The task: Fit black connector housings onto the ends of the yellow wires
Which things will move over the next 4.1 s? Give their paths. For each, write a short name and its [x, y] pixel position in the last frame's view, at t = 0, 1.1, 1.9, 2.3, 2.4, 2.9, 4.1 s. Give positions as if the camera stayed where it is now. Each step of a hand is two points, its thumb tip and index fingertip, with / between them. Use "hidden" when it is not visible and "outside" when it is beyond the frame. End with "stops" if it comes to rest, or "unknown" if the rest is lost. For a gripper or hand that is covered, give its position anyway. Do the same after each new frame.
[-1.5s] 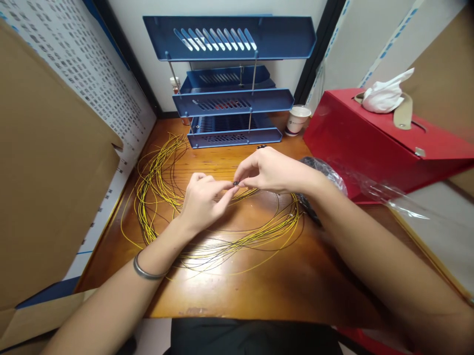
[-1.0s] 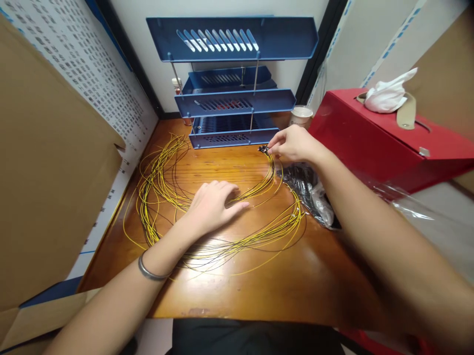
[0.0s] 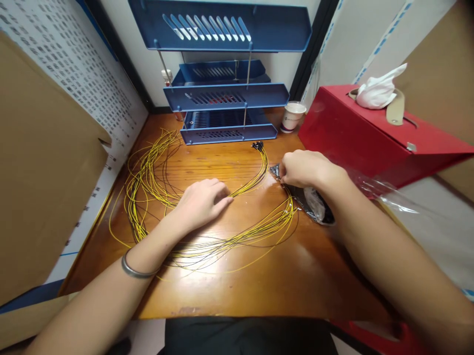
yellow and black wire pair: hidden hidden [287, 202] [287, 209] [281, 219] [269, 227] [260, 226]
left hand: [230, 199]/[225, 198] [227, 199]/[224, 198] [242, 200]/[236, 200] [259, 192]/[257, 192] [256, 192]/[256, 194] [244, 187]/[242, 190] [264, 225]/[260, 232]
right hand: [287, 177]/[283, 176] [279, 177]/[277, 178] [270, 174]/[260, 173] [255, 183]/[247, 182] [248, 186]/[242, 184] [254, 197]/[249, 188] [253, 194]/[250, 211]

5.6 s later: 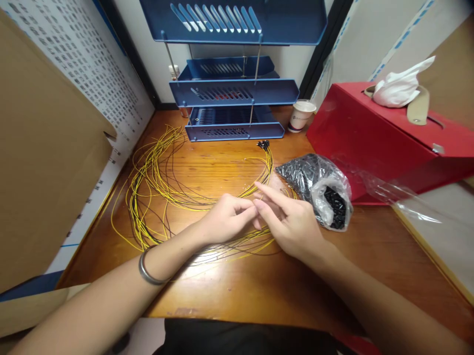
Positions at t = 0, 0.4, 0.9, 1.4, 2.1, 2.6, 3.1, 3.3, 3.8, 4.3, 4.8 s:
yellow and black wire pair: [259, 202] [260, 197] [267, 184] [276, 175] [290, 172] [292, 173] [302, 166] [320, 158] [332, 161] [328, 160] [339, 167]
left hand: [262, 210]/[258, 229] [264, 209]/[260, 233] [264, 211]/[259, 233] [264, 214]/[258, 235] [261, 210]/[254, 225] [256, 202]/[257, 213] [258, 204]/[261, 208] [257, 202]/[255, 208] [258, 203]/[258, 208] [256, 200]/[260, 204] [256, 201]/[261, 201]
right hand: [258, 204]/[253, 187] [257, 203]/[252, 181] [257, 202]/[251, 195] [262, 200]/[255, 198] [272, 191]/[266, 184] [266, 199]/[259, 198] [270, 196]/[264, 193] [283, 183]/[282, 180] [286, 182]/[286, 174] [264, 205]/[254, 195] [267, 198]/[260, 188]

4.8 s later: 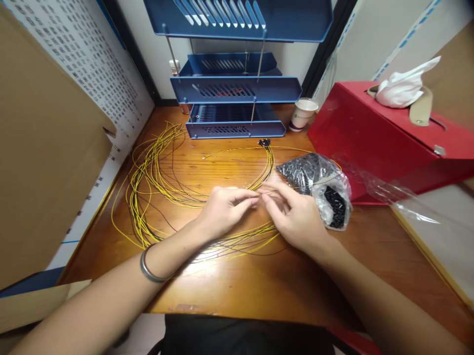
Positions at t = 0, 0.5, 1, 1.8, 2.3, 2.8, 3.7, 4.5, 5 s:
yellow and black wire pair: [340, 168] [347, 178] [347, 187] [349, 192] [352, 197] [352, 197] [352, 199] [359, 204] [399, 208]
left hand: [256, 200]/[261, 200] [256, 201]/[259, 190] [258, 197]/[260, 199] [259, 198]/[258, 199] [263, 202]/[256, 196] [260, 198]/[261, 199] [259, 198]/[260, 200] [264, 192]/[268, 197] unknown
right hand: [267, 197]/[261, 187] [278, 187]/[276, 188] [271, 194]/[270, 195] [271, 194]/[271, 196] [269, 196]/[269, 198] [271, 193]/[271, 195] [268, 194]/[269, 197] [277, 193]/[277, 194] [317, 175]/[317, 175]

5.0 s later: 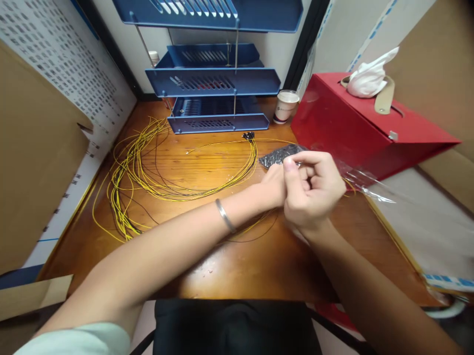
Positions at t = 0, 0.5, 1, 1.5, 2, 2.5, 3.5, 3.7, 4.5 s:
yellow and black wire pair: [350, 189] [342, 190] [337, 192] [318, 194] stops
black connector housing: hidden hidden [276, 160] [231, 172] [236, 181] stops
right hand: [285, 163]/[285, 164] [275, 173]/[273, 171] [276, 172]/[274, 170] [248, 179]/[248, 181] [246, 184]/[247, 186] stops

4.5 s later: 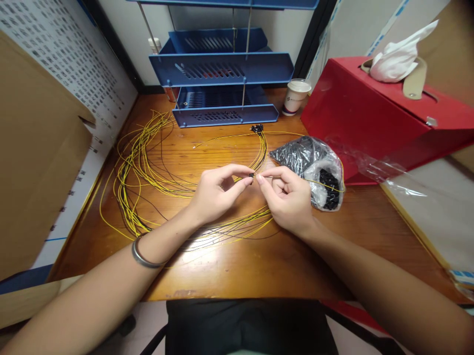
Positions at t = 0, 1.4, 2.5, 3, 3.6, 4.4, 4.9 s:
yellow and black wire pair: [343, 186] [343, 186] [343, 186] [343, 187] [343, 187] [338, 182] [337, 178]

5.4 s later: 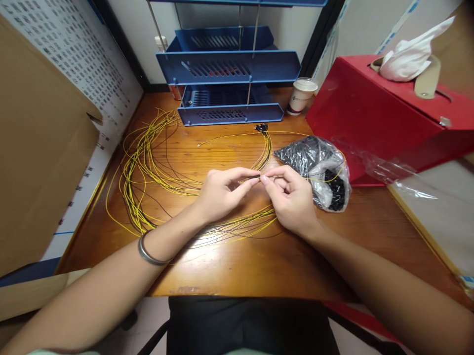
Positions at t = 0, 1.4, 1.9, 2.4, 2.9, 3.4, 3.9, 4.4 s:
yellow and black wire pair: [344, 166] [336, 159] [331, 153] [330, 151] [320, 160] [300, 168] [286, 172] [281, 170]
black connector housing: [258, 177] [260, 178] [261, 174] [255, 180] [253, 182] [252, 184] [254, 181] [254, 180]
left hand: [258, 181]/[260, 177] [259, 177]/[267, 173] [226, 147]/[228, 182] [237, 156]/[233, 191] [245, 161]/[239, 191] [250, 165]/[244, 195] [199, 137]/[201, 165] [230, 143]/[216, 172]
right hand: [264, 178]/[264, 181] [258, 182]/[258, 177] [263, 176]/[265, 177] [257, 182]/[262, 183] [256, 184]/[259, 185] stops

